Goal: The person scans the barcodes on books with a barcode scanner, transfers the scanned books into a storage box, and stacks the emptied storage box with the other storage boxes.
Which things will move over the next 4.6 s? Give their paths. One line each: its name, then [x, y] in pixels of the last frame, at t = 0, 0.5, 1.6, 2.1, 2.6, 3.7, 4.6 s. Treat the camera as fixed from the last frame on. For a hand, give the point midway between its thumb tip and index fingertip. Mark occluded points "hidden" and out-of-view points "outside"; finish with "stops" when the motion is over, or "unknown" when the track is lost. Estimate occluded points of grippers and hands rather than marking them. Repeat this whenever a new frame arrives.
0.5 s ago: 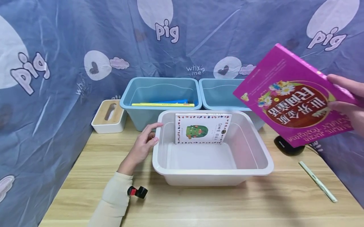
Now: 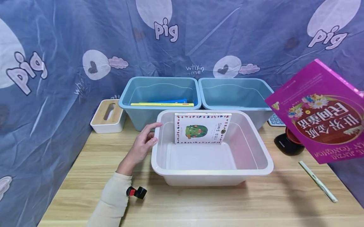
magenta book: hidden hidden [292, 157] [305, 143] [281, 89] [168, 75] [162, 78]

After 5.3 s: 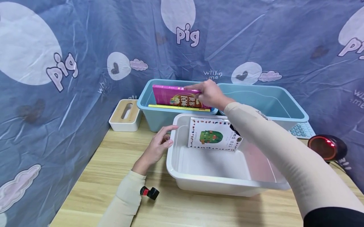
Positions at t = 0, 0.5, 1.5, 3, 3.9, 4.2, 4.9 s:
white book with green picture: [216, 135] [216, 135] [216, 135] [218, 141] [266, 111] [319, 111] [333, 158]
right hand: [196, 91] [192, 102] [211, 105] [234, 131] [307, 106] outside outside

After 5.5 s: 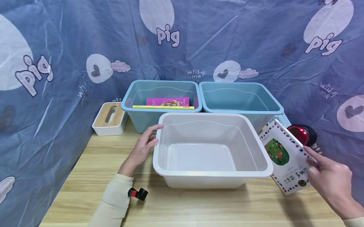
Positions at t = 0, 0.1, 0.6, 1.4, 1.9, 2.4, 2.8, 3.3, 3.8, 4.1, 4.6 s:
white book with green picture: [286, 156] [285, 157] [283, 157] [281, 158] [281, 129] [280, 92] [224, 72] [184, 77] [170, 84] [166, 87] [164, 92]
right hand: [319, 156] [316, 156] [309, 155] [308, 157] unknown

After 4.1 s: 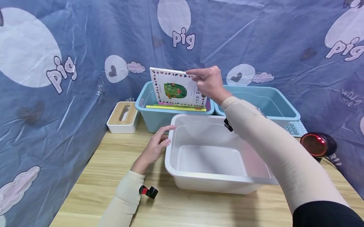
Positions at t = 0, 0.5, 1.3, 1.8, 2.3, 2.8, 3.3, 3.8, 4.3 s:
white book with green picture: [180, 89] [179, 93] [179, 104] [179, 105] [185, 104] stops
right hand: [194, 73] [194, 78] [197, 102] [191, 102] [212, 101] [267, 127] [282, 147] stops

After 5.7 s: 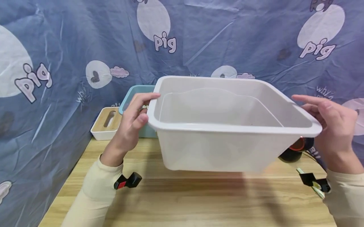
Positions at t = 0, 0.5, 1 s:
white plastic storage box: [227, 124] [238, 94] [251, 70]
left hand: [156, 104] [175, 65] [195, 46]
right hand: [315, 102] [321, 63] [325, 37]

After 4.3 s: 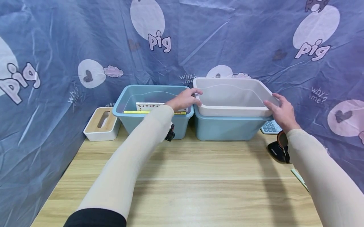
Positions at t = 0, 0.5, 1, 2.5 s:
left hand: [206, 98] [204, 101] [204, 103] [200, 72]
right hand: [276, 95] [275, 98] [274, 99] [273, 80]

